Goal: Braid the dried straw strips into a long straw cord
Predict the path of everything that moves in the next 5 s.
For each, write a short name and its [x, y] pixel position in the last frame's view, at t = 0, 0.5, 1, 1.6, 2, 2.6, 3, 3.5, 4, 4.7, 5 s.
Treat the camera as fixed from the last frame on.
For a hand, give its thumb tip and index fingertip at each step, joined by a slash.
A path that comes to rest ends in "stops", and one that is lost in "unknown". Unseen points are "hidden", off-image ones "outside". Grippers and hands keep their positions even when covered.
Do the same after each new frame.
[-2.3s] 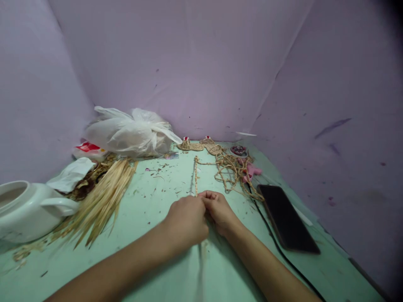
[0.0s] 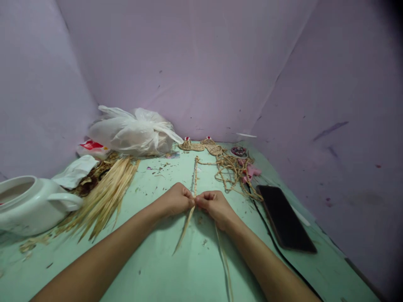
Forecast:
dried straw strip: hidden hidden hidden [167, 217] [168, 221] [178, 247] [198, 248] [223, 246] [221, 250] [224, 242] [223, 247]
right hand: [194, 199]/[197, 206] [195, 201]/[196, 206] [195, 200]/[196, 206] [196, 199]/[196, 204] [197, 199]/[196, 204] [196, 197]/[195, 204] [197, 195]/[196, 202] [198, 198]/[196, 204] [202, 209]/[202, 214] [202, 197]/[201, 203] [196, 204]/[197, 213]

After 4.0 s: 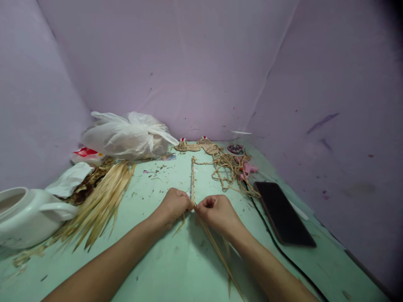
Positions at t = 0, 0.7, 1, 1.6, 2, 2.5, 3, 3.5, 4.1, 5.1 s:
dried straw strip: [219, 251] [221, 243] [221, 247] hidden hidden hidden hidden hidden hidden hidden
left hand: [192, 208]/[190, 207] [195, 207]/[192, 208] [192, 210]/[193, 214] [190, 212]/[189, 216] [189, 208]/[189, 210] [191, 211]/[188, 213] [192, 212]/[187, 214] [193, 212]/[187, 215] [190, 208]/[186, 211] [195, 214]/[194, 220]
right hand: [199, 210]/[199, 215] [197, 198]/[197, 204] [192, 205]/[193, 215] [191, 214]/[188, 218] [195, 211]/[190, 205] [221, 256]/[226, 254] [226, 260]/[230, 269] [226, 270]/[228, 280] [193, 201]/[190, 201] [189, 205]/[192, 208]

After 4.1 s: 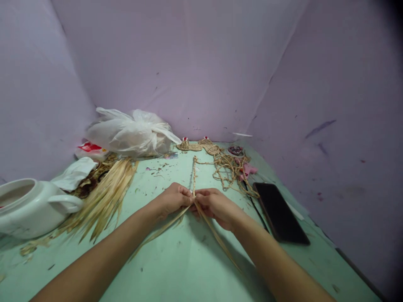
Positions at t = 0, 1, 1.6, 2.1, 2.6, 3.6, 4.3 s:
left hand: [193, 204]/[189, 207] [198, 210]/[196, 216] [186, 206]/[183, 208] [191, 210]/[188, 211] [194, 207]/[190, 209] [201, 223]/[198, 227] [190, 213]/[187, 215]
right hand: [196, 198]/[193, 198] [192, 202]/[194, 204] [196, 206]/[191, 208] [197, 224]/[191, 224] [204, 199]/[201, 197] [198, 207]/[200, 208] [202, 212]/[199, 214]

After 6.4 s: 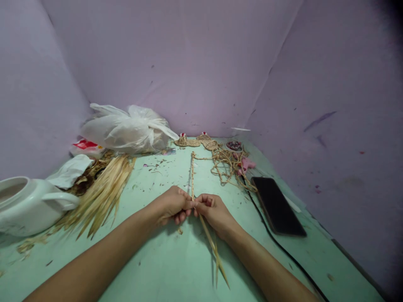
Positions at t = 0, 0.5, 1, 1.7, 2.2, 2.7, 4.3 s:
left hand: [199, 204]/[192, 213] [189, 211]/[190, 213] [193, 212]/[187, 211] [188, 213]/[186, 216] [127, 161]/[127, 163] [121, 176]/[121, 173] unknown
right hand: [193, 205]/[194, 209] [199, 208]/[199, 211] [193, 226]/[191, 225] [193, 207]/[196, 212] [191, 206]/[194, 213] stops

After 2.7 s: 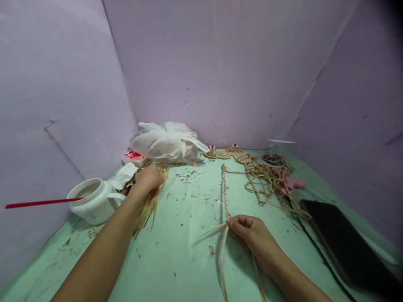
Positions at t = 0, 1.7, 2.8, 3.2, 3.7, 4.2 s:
long dried straw strip: hidden hidden [166, 225] [200, 261] [179, 244] [193, 237]

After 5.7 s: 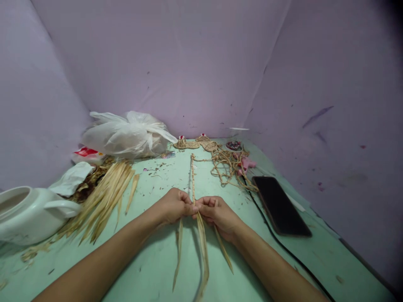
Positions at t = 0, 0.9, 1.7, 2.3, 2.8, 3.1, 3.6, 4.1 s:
long dried straw strip: [204, 252] [211, 256] [222, 254] [224, 266] [220, 269] [216, 270] [217, 272] hidden
left hand: [200, 210]/[189, 212] [194, 216]/[193, 215] [198, 215]/[193, 217] [194, 216]/[194, 219] [191, 215]/[186, 221] [194, 224]/[195, 228] [198, 210]/[198, 219] [189, 217]/[186, 219]
right hand: [194, 209]/[196, 212] [200, 213]/[201, 221] [205, 198]/[204, 205] [195, 214]/[191, 221] [195, 210]/[199, 223] [194, 209]/[192, 218] [193, 209]/[197, 221] [204, 219]/[199, 226]

